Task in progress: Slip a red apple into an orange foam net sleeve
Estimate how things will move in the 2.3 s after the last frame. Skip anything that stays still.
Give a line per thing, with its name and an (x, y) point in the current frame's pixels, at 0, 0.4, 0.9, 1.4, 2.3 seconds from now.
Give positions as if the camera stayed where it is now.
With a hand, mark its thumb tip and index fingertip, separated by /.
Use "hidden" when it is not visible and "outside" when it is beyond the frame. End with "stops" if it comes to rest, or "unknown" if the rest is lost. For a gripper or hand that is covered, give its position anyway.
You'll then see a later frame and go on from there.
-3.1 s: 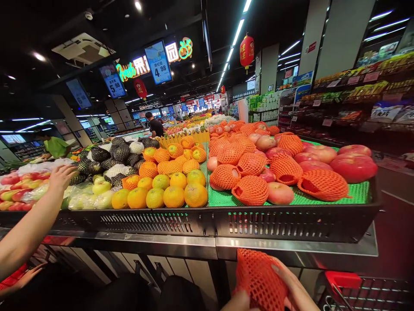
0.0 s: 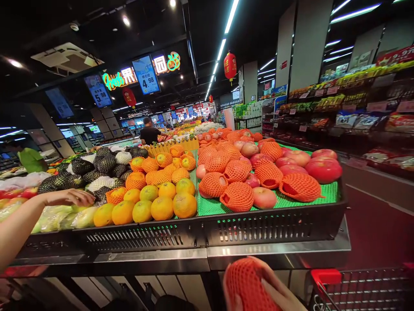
red apple wrapped in orange foam net: (249, 286) (256, 291) (263, 294) (240, 286) (208, 200)
left hand: (85, 199)/(85, 198) (202, 230)/(195, 203) outside/(245, 264) outside/(219, 255) (214, 217)/(203, 191)
right hand: (263, 278)/(252, 263) (268, 277)/(259, 269) (272, 266)/(267, 266) (286, 272)/(275, 259) (288, 268)/(281, 274)

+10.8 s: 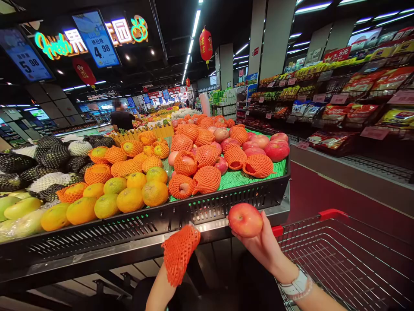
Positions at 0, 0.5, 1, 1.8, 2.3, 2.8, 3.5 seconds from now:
red apple: (245, 220) (239, 227) (227, 240) (219, 234) (220, 244) (223, 238) (224, 243)
orange foam net sleeve: (180, 252) (208, 262) (216, 258) (217, 250) (219, 243) (221, 238) (224, 245)
left hand: (186, 236)/(177, 230) (205, 246)/(205, 242) (223, 268)/(230, 264) (213, 236)/(215, 233) (215, 241)/(215, 236) unknown
right hand: (257, 209)/(240, 208) (258, 216)/(233, 216) (232, 246)/(220, 222) (232, 247)/(234, 248) (237, 235)/(241, 239) (234, 238)/(224, 217) (226, 263)/(232, 215)

